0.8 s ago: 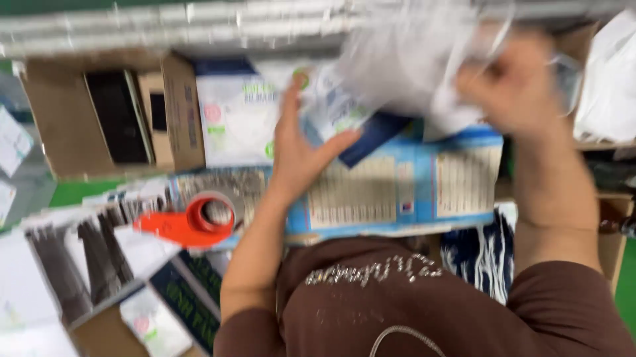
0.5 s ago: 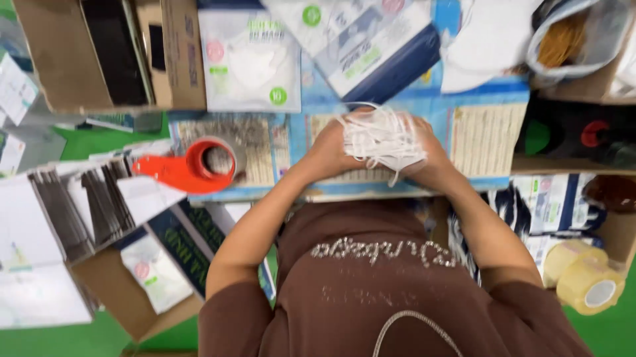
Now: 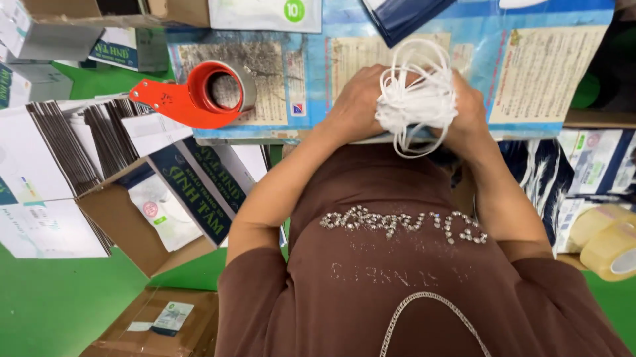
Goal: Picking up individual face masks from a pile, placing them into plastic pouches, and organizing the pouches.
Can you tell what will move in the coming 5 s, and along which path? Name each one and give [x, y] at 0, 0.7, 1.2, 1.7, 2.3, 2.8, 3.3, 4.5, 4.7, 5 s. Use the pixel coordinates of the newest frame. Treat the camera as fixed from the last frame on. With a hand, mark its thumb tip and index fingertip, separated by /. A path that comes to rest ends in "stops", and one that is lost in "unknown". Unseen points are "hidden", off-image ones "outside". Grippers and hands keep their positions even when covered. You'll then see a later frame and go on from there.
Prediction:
stack of white face masks: [417, 99] [495, 46] [500, 26] hidden hidden hidden hidden hidden hidden hidden
white and navy mask pouch: [405, 14] outside outside [386, 42] [408, 129] [411, 146] [385, 114] outside outside outside
left hand: [404, 116]/[409, 81] outside [424, 1]/outside [450, 107]/[454, 58] [411, 146]/[413, 109] [425, 147]/[439, 120] [400, 91]/[389, 84] [259, 1]/outside outside [428, 99]/[426, 49]
right hand: [413, 106]/[428, 69] [463, 61]/[471, 35] [463, 32]/[470, 9] [440, 99]/[441, 63] [447, 126]/[445, 111] [457, 123]/[449, 105] [427, 132]/[428, 123] unknown

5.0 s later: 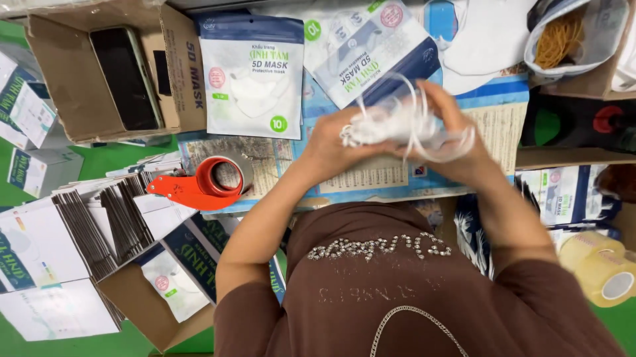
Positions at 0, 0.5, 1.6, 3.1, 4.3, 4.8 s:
stack of white face masks: [397, 124] [378, 156] [462, 96] [456, 126] hidden hidden
white and navy mask pouch: [370, 52] [370, 52] [371, 63] [381, 84] [377, 164] [355, 155]
left hand: [386, 149]/[381, 114] [372, 187]/[374, 145] [382, 90]/[383, 77] [400, 111]/[396, 103] [391, 153]/[387, 142] [347, 131]/[338, 128]
right hand: [391, 156]/[409, 89] [399, 169]/[399, 139] [440, 109]/[428, 102] [417, 122]/[417, 109] [402, 151]/[400, 142] [412, 157]/[417, 159]

